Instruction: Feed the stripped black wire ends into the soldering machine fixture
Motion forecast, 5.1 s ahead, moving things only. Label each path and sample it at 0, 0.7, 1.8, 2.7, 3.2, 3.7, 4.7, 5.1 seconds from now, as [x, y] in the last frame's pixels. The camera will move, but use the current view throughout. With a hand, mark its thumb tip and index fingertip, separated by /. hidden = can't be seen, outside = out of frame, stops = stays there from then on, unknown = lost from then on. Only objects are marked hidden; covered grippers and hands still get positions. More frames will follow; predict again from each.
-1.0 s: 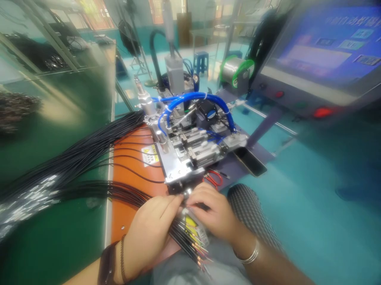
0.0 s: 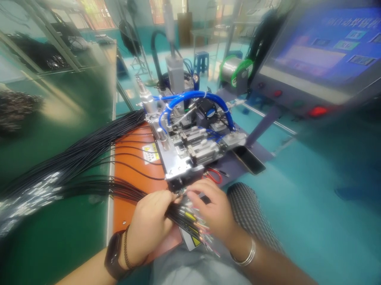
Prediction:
left hand: [173, 203]/[174, 207] [165, 201]/[184, 189] [176, 204]/[187, 191] [176, 202]/[189, 189] [176, 202]/[189, 189] [175, 202]/[190, 189] [170, 226]/[175, 203] [175, 209]/[182, 193]
right hand: [191, 193]/[188, 194] [190, 187]/[192, 193] [194, 184]/[192, 187] [194, 186]/[194, 189] [193, 184]/[192, 187] [193, 186]/[192, 187] [192, 227]/[181, 233] [190, 206]/[176, 207]

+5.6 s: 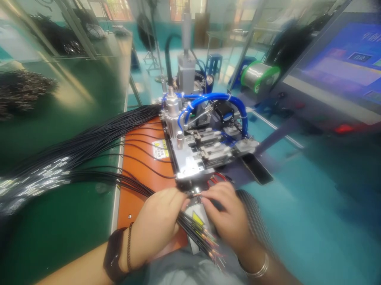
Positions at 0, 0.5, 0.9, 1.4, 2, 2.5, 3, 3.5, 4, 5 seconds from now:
bundle of black wires with stripped ends: [130, 184] [130, 183] [131, 182] [131, 182] [133, 181] [136, 178] [134, 179] [133, 180] [132, 179] [130, 183]
left hand: [183, 203]/[187, 205] [179, 204]/[181, 209] [177, 206]/[181, 211] [183, 212]/[186, 215] [177, 207]/[189, 203] [177, 200]/[198, 191] [185, 202]/[199, 190] [185, 202]/[199, 192] [184, 202]/[197, 192] [171, 215]/[182, 199]
right hand: [203, 199]/[200, 198] [199, 200]/[197, 206] [198, 198]/[193, 202] [196, 201]/[195, 210] [198, 193]/[198, 197] [203, 190]/[203, 195] [203, 190]/[204, 195] [202, 188]/[203, 191] [201, 187]/[196, 185] [203, 232]/[193, 238]

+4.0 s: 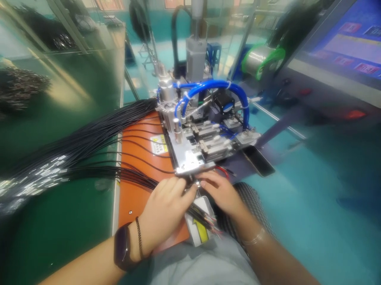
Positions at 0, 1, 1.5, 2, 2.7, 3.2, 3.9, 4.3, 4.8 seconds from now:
left hand: [185, 197]/[197, 187] [172, 209]/[182, 194] [181, 207]/[186, 203] [183, 207]/[194, 198] [184, 199]/[181, 207] [182, 196]/[181, 205] [183, 195]/[196, 186] [186, 197]/[197, 186] [185, 197]/[198, 185]
right hand: [202, 181]/[196, 179] [203, 226]/[194, 232] [200, 198]/[190, 194] [198, 200]/[199, 199] [200, 198]/[196, 202] [196, 194]/[191, 196] [203, 185]/[203, 191] [203, 184]/[204, 188] [202, 180]/[200, 182]

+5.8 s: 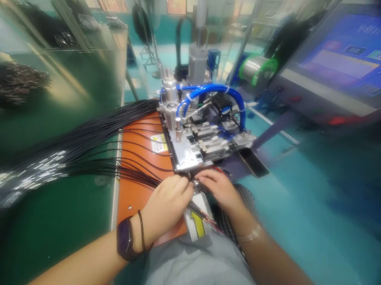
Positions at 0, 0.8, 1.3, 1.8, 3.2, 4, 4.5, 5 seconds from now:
left hand: [186, 194]/[192, 188] [171, 204]/[182, 193] [179, 194]/[184, 185] [184, 201]/[191, 196] [184, 197]/[183, 202] [183, 200]/[185, 205] [172, 194]/[191, 183] [170, 194]/[190, 184]
right hand: [199, 178]/[196, 178] [203, 182]/[201, 180] [200, 205]/[192, 209] [202, 193]/[200, 193] [203, 182]/[200, 186] [193, 188]/[188, 195] [198, 183]/[198, 189] [202, 180]/[199, 183]

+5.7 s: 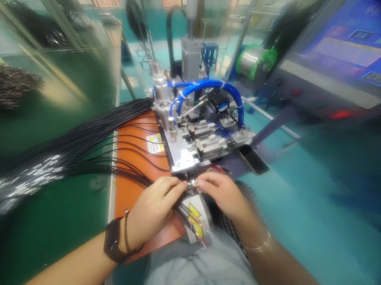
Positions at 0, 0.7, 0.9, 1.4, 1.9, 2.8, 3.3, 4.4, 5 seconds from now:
bundle of black wires with stripped ends: [125, 172] [128, 170] [127, 170] [128, 171] [127, 171] [126, 170] [125, 175] [118, 178] [118, 181]
left hand: [173, 193]/[187, 184] [180, 194]/[193, 183] [181, 195]/[192, 183] [179, 196]/[193, 183] [180, 196]/[193, 184] [181, 196]/[189, 187] [170, 207]/[180, 193] [179, 201]/[188, 188] [181, 198]/[185, 200]
right hand: [198, 183]/[196, 188] [199, 183]/[199, 186] [198, 182]/[199, 185] [198, 178]/[197, 181] [199, 180]/[198, 182] [198, 180]/[194, 179] [194, 178]/[198, 184] [196, 201]/[184, 201] [198, 195]/[194, 192]

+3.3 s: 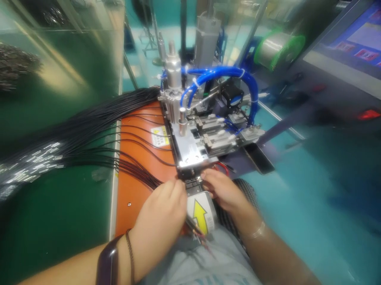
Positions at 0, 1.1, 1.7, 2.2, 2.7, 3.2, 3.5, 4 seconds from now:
bundle of black wires with stripped ends: [129, 167] [122, 170] [122, 173] [123, 173] [126, 164] [128, 162] [128, 162] [131, 162]
left hand: [175, 202]/[185, 188] [185, 197]/[194, 184] [188, 194]/[192, 196] [187, 193]/[188, 199] [175, 193]/[195, 183] [184, 186]/[198, 180] [186, 189]/[197, 181] [186, 189]/[200, 180]
right hand: [200, 174]/[204, 180] [204, 198]/[191, 198] [206, 192]/[202, 189] [205, 190]/[201, 197] [202, 182]/[202, 190] [205, 178]/[205, 184] [205, 178]/[206, 183] [205, 177]/[204, 179]

